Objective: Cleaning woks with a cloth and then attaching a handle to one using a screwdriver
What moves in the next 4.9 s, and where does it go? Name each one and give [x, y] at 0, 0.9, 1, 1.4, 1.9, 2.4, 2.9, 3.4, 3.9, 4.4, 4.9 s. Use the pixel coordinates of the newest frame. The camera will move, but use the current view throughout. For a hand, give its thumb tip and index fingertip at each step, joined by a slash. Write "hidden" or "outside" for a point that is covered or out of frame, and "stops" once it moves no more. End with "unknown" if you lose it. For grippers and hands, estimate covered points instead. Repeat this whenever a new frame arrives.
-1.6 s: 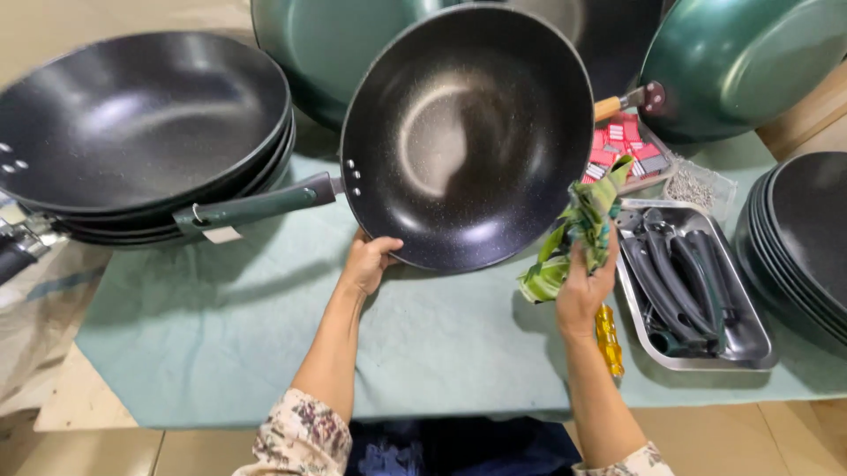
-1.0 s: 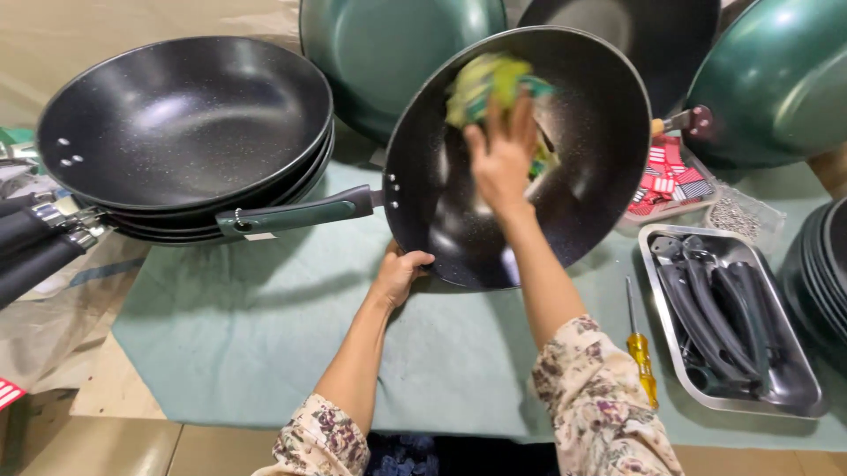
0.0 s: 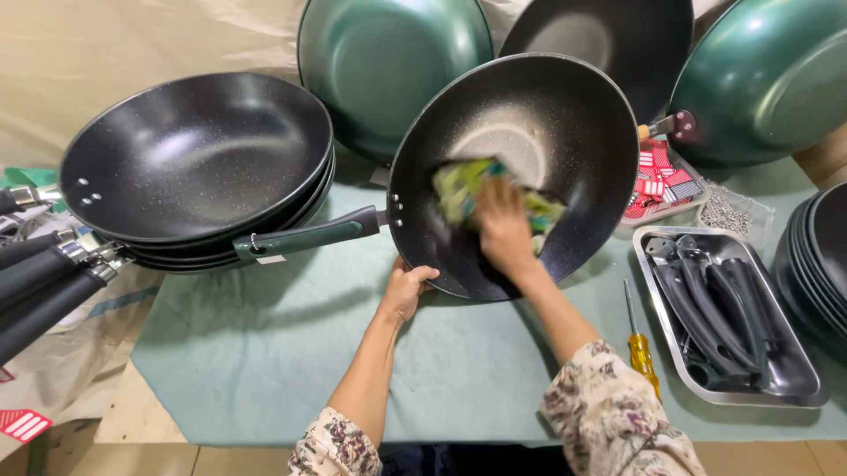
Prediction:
black wok with dark green handle: [512, 176] [512, 181] [511, 179] [510, 173] [517, 172] [508, 172] [508, 171] [515, 170] [506, 168] [495, 167] [510, 171]
green patterned cloth: [490, 198] [526, 109] [551, 109] [493, 226] [538, 151] [467, 239] [392, 219] [530, 169] [518, 212] [445, 239] [609, 120]
right hand: [481, 213]/[475, 192] [498, 126]/[469, 114] [529, 132]/[504, 113] [498, 246]/[477, 218] [537, 156]/[537, 126] [475, 254]/[454, 240] [412, 229]/[383, 222] [516, 186]/[512, 160] [501, 235]/[502, 217] [432, 269]/[425, 244] [588, 143]/[578, 132]

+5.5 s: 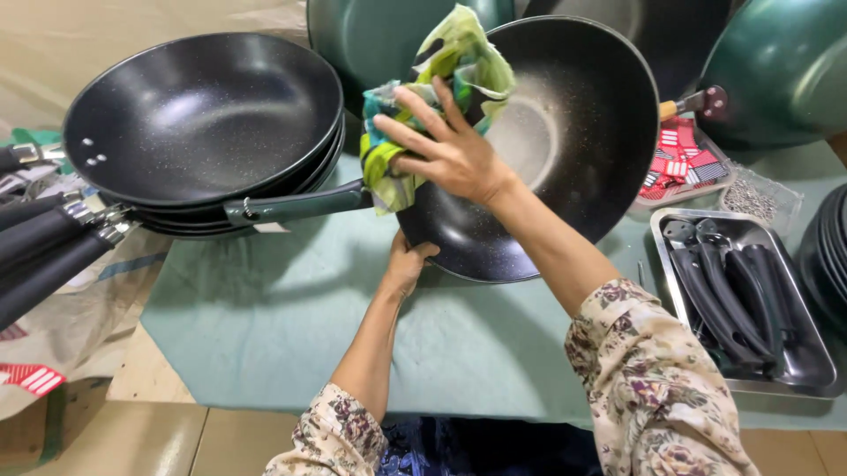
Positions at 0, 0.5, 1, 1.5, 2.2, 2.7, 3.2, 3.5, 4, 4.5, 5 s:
black wok with dark green handle: [523, 149] [537, 148] [536, 144] [545, 140] [529, 142] [530, 148] [532, 144] [536, 147] [547, 141] [543, 148] [537, 147]
green patterned cloth: [430, 112] [637, 74] [478, 176] [496, 154] [520, 242] [624, 191] [673, 108] [551, 45] [368, 140] [312, 196] [397, 185]
left hand: [436, 249]/[427, 231] [447, 248]/[440, 233] [447, 248]/[438, 223] [448, 250]/[442, 228] [441, 250]/[433, 227] [440, 250]/[432, 224] [442, 248]/[434, 230] [443, 249]/[435, 232] [443, 244]/[437, 222] [446, 243]/[438, 214] [456, 238]/[443, 206]
right hand: [393, 153]/[400, 160] [593, 65]/[594, 65] [437, 209]/[439, 198] [448, 166]/[449, 147] [465, 272]/[469, 259] [560, 218]/[575, 212] [623, 138]/[632, 141] [538, 68]/[548, 53] [343, 179]/[357, 165] [326, 218]/[314, 217] [422, 235]/[411, 229]

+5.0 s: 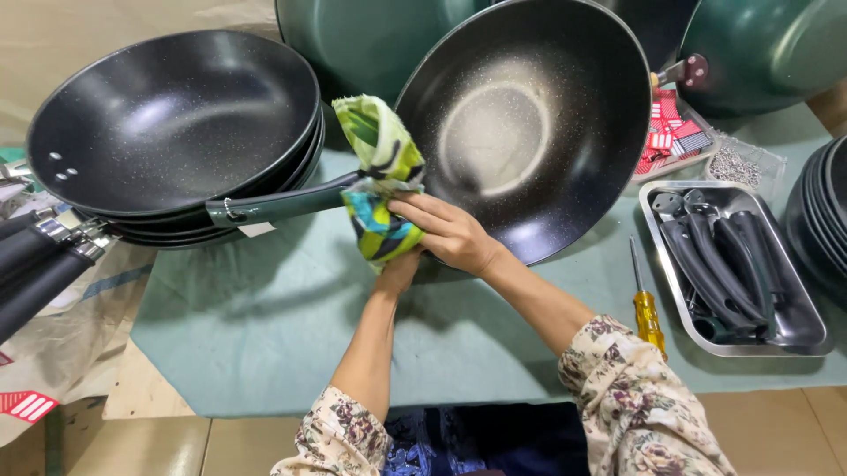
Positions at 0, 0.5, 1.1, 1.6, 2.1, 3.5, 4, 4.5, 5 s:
black wok with dark green handle: [520, 132] [518, 135] [505, 139] [503, 137] [496, 135] [497, 140] [493, 138] stops
green patterned cloth: [380, 182] [521, 161] [479, 218] [499, 201] [474, 206] [511, 188] [505, 177] [461, 177] [421, 213]
left hand: [445, 231]/[430, 199] [431, 243]/[421, 215] [422, 247]/[413, 219] [421, 246]/[412, 222] [419, 246]/[409, 219] stops
right hand: [409, 232]/[398, 227] [548, 194]/[538, 186] [488, 217]/[491, 213] [479, 207]/[514, 199] [435, 283]/[448, 230] [513, 200]/[524, 176] [509, 203]/[518, 171] [451, 222]/[462, 188] [424, 244]/[418, 221]

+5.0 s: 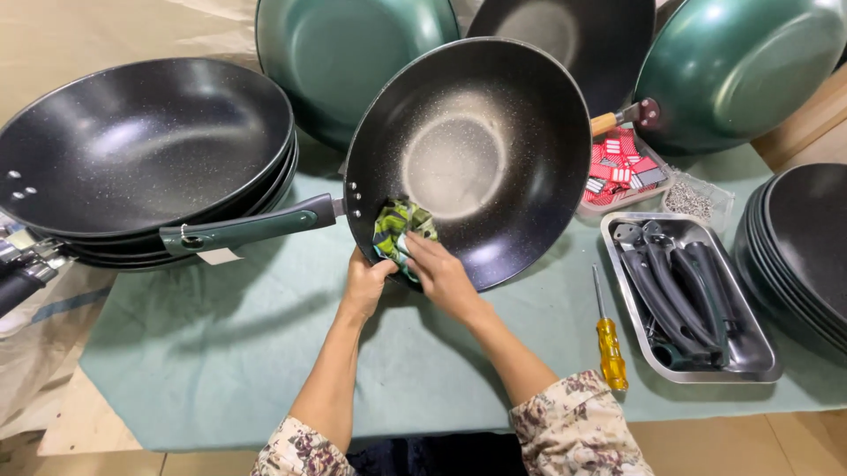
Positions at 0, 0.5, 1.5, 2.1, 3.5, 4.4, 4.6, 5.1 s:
green patterned cloth: [402, 233] [410, 234] [477, 210] [443, 146] [378, 119] [459, 130] [540, 121] [542, 218]
right hand: [404, 262]/[400, 240] [412, 262]/[406, 238] [476, 239]/[471, 221] [452, 182]/[441, 159] [376, 157]/[386, 120] [463, 154]/[466, 162] [529, 136]/[534, 146] [553, 244]/[535, 225]

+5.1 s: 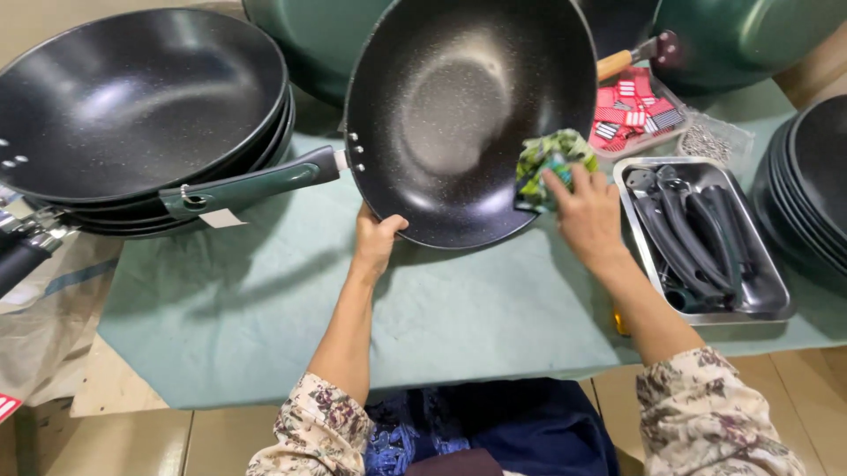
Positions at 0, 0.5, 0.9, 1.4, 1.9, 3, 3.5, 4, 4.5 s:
black wok with dark green handle: [470, 108] [460, 111] [464, 111] [487, 98] [378, 53] [180, 77] [181, 92] [151, 99] [159, 96]
green patterned cloth: [553, 167] [584, 211] [590, 215] stops
left hand: [403, 222]/[392, 201] [402, 223]/[388, 204] [404, 224]/[392, 203] [406, 221]/[393, 193] [269, 188]/[241, 153] [43, 157]/[15, 149] [51, 171]/outside [53, 165]/[38, 160] [436, 171]/[436, 161]
right hand: [564, 194]/[546, 174] [597, 227]/[586, 212] [572, 220]/[588, 187] [538, 220]/[558, 187] [475, 175]/[482, 149] [280, 104]/[282, 101] [280, 120]/[286, 121] [364, 146]/[363, 120] [558, 197]/[551, 181]

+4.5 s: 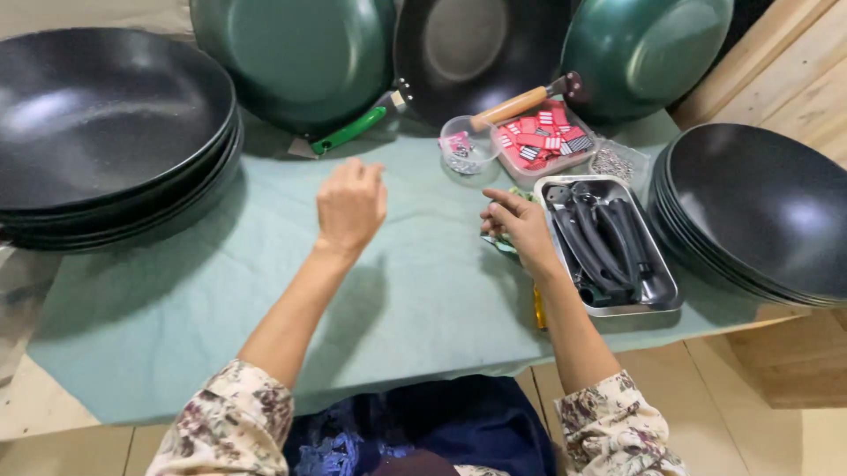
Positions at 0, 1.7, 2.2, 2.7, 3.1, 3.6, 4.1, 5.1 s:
handleless wok, green outside and black inside: [770, 209] [812, 209] [842, 192] [735, 166] [588, 186] [514, 207] [399, 176] [395, 215]
left hand: [378, 182]/[378, 172] [687, 237]/[677, 211] [698, 226]/[683, 199] [584, 227]/[562, 183] [538, 295]/[539, 269] [486, 312]/[488, 308] [332, 255]/[355, 255] [300, 246]/[323, 242]

